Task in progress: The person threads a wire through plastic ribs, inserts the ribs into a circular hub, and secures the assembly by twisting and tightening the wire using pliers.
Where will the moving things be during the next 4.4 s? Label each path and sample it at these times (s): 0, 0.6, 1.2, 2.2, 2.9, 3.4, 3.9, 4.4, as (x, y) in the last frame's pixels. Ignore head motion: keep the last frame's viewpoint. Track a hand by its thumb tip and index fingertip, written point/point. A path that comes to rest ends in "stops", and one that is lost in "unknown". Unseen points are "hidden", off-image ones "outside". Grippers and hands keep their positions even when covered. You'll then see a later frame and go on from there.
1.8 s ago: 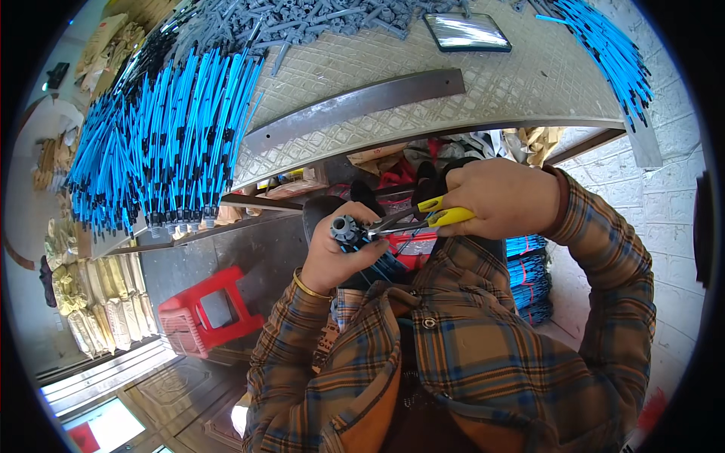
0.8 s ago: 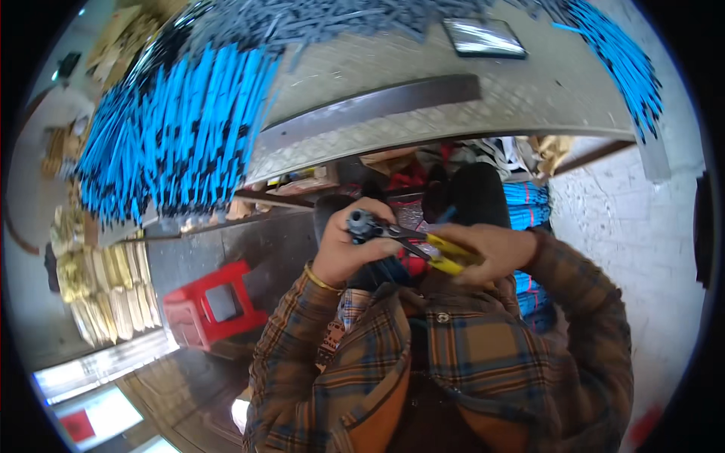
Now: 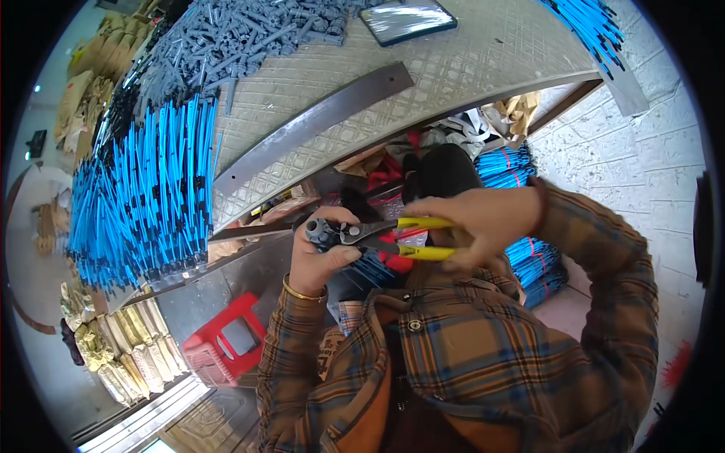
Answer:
yellow-handled pliers: (397, 237) (406, 249) (399, 221) (410, 241) (418, 248) (416, 241) (421, 249) (420, 250)
bundle of blue plastic ribs: (357, 260) (361, 257) (358, 262) (362, 264) (368, 266) (370, 269) stops
gray circular plastic hub: (317, 230) (329, 228) (321, 224) (330, 231) (342, 238) (337, 238) (341, 245) (338, 249)
left hand: (357, 255)/(353, 221) (369, 256)/(367, 221) (364, 252)/(355, 214) (364, 260)/(361, 219) (380, 272)/(381, 231) (375, 267)/(375, 233) (384, 276)/(383, 235) (381, 275)/(381, 241)
right hand: (442, 259)/(411, 218) (445, 270)/(414, 255) (449, 271)/(420, 255) (439, 263)/(434, 249) (447, 250)/(448, 265) (442, 253)/(442, 256) (452, 261)/(452, 264) (449, 261)/(455, 264)

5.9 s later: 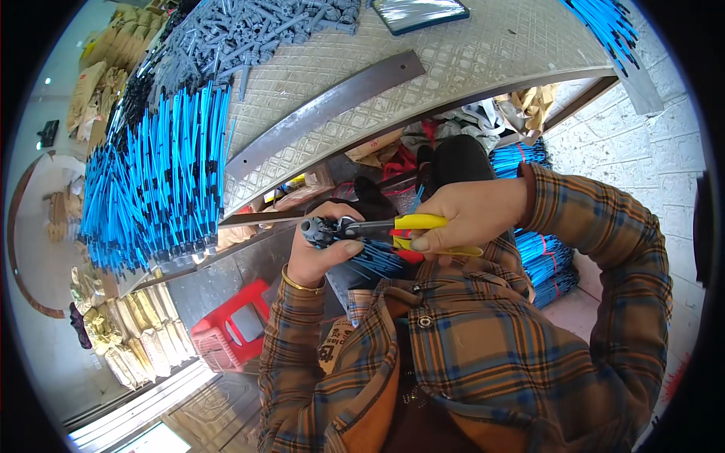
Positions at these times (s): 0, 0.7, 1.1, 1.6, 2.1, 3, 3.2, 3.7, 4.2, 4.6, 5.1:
yellow-handled pliers: (397, 231) (396, 230) (398, 230) (403, 227) (405, 225) (394, 218) (481, 85) (498, 50) stops
bundle of blue plastic ribs: (365, 255) (365, 256) (365, 255) (369, 254) (371, 256) (347, 246) (322, 251) (284, 248) (361, 276) (367, 298) (350, 309)
gray circular plastic hub: (313, 229) (317, 231) (318, 231) (321, 230) (329, 231) (293, 216) (259, 231) (192, 232) hidden hidden hidden
left hand: (358, 250)/(354, 223) (365, 253)/(360, 223) (364, 249)/(359, 225) (366, 248)/(361, 227) (375, 247)/(370, 225) (320, 234)/(347, 199) (252, 261)/(303, 211) (189, 237)/(223, 202) (254, 241)/(286, 220) (318, 290)/(332, 286) (337, 302)/(346, 296)
right hand: (416, 249)/(416, 250) (420, 250)/(424, 246) (418, 254)/(412, 246) (424, 251)/(429, 242) (430, 249)/(438, 237) (428, 234)/(429, 210) (506, 115)/(500, 93) (460, 176)/(438, 144) (357, 280)/(323, 248) (387, 308)/(368, 286) (375, 319)/(320, 260)

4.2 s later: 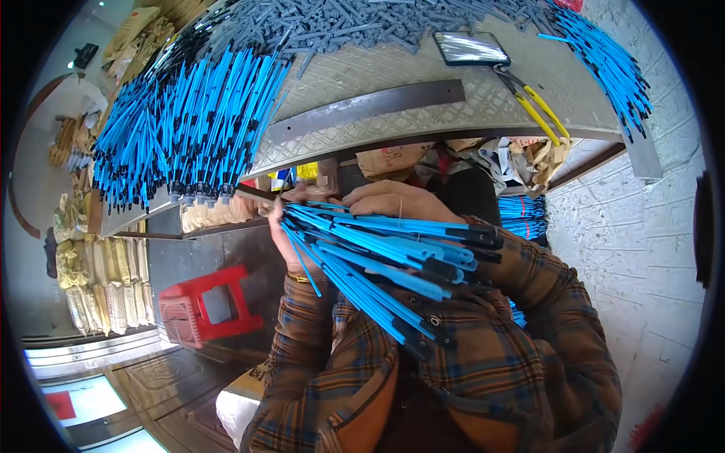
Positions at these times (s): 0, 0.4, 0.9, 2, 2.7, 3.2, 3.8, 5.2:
bundle of blue plastic ribs: (374, 251) (374, 274) (355, 281) (332, 263) (346, 281) (351, 278) (351, 267) (351, 299)
single blue plastic rib: hidden hidden hidden (289, 231) (289, 231) (289, 231) (304, 241) hidden
left hand: (277, 198)/(314, 188) (331, 254)/(342, 256) (347, 269)/(355, 267) (317, 233)/(322, 238) (331, 283)/(335, 279) (343, 271)/(344, 272) (286, 224)/(288, 221) (339, 300)/(343, 289)
right hand: (376, 246)/(353, 210) (390, 288)/(376, 265) (376, 297)/(336, 232) (331, 254)/(323, 245) (344, 277)/(347, 269) (358, 293)/(352, 265) (358, 268)/(352, 254) (369, 294)/(354, 285)

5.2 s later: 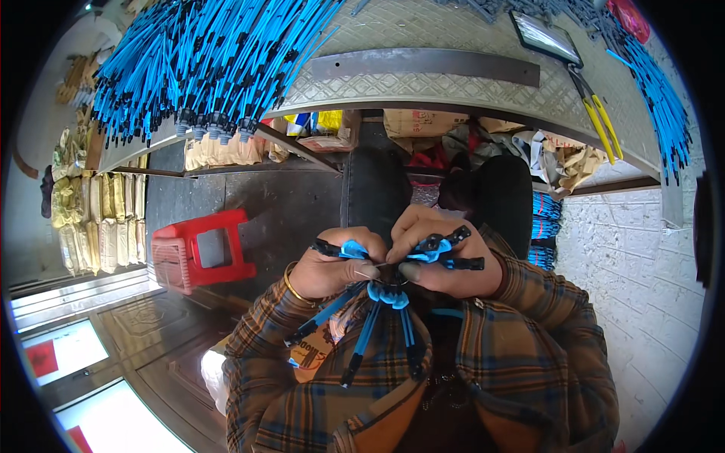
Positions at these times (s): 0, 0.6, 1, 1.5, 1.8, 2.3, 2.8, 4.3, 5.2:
bundle of blue plastic ribs: (387, 277) (384, 282) (381, 284) (379, 282) (380, 278) (383, 285) (381, 283) (368, 233) (378, 271)
left hand: (371, 276)/(375, 262) (365, 278)/(368, 271) (363, 280)/(366, 274) (360, 277)/(366, 269) (361, 276)/(367, 266) (364, 279)/(368, 275) (375, 282)/(387, 258) (349, 206)/(355, 224) (375, 255)/(379, 267)
right hand: (413, 276)/(399, 263) (409, 279)/(389, 265) (407, 279)/(387, 269) (405, 273)/(387, 263) (405, 271)/(387, 259) (408, 279)/(388, 270) (407, 278)/(392, 263) (598, 289)/(583, 249) (456, 273)/(428, 187)

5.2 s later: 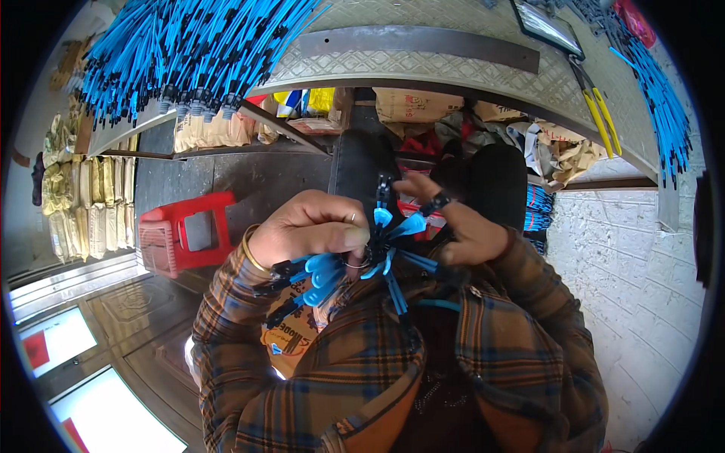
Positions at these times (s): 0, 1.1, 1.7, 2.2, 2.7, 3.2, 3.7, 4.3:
bundle of blue plastic ribs: (357, 258) (373, 258) (402, 227) (415, 234) (392, 251) (376, 264) stops
gray circular plastic hub: hidden hidden hidden outside (391, 193) (379, 241) stops
left hand: (354, 241)/(358, 254) (373, 235)/(376, 244) (420, 77)/(426, 75) outside (375, 203)/(392, 186) (369, 243)/(385, 226) (370, 246)/(381, 229) (361, 283)/(382, 230)
right hand: (442, 263)/(415, 171) (384, 275)/(372, 258) (407, 236)/(383, 219) (425, 242)/(392, 226) (412, 254)/(399, 243) (391, 269)/(378, 250) (387, 264)/(387, 249) (388, 263)/(378, 245)

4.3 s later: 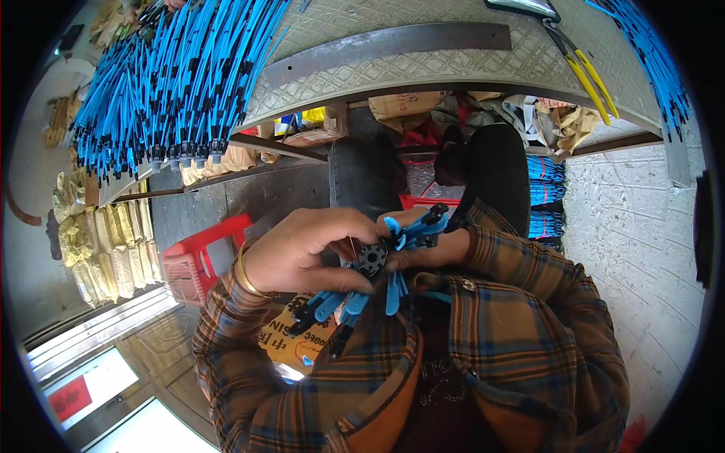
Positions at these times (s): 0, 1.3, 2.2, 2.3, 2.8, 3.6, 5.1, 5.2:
bundle of blue plastic ribs: (372, 276) (382, 277) (378, 279) (375, 265) (342, 188) (348, 204) (365, 214) (363, 218)
gray circular plastic hub: (370, 257) (376, 263) (387, 278) (385, 263) (341, 190) (340, 205) (356, 212) (356, 216)
left hand: (361, 296)/(373, 246) (375, 285)/(373, 252) (365, 239)/(353, 184) (346, 215)/(323, 162) (357, 208)/(327, 168) (352, 217)/(348, 185) (376, 216)/(366, 198) (378, 217)/(368, 201)
right hand: (387, 273)/(378, 255) (392, 265)/(385, 256) (394, 274)/(370, 257) (391, 263)/(370, 244) (352, 205)/(350, 176) (376, 214)/(365, 191) (383, 219)/(376, 198) (382, 213)/(380, 196)

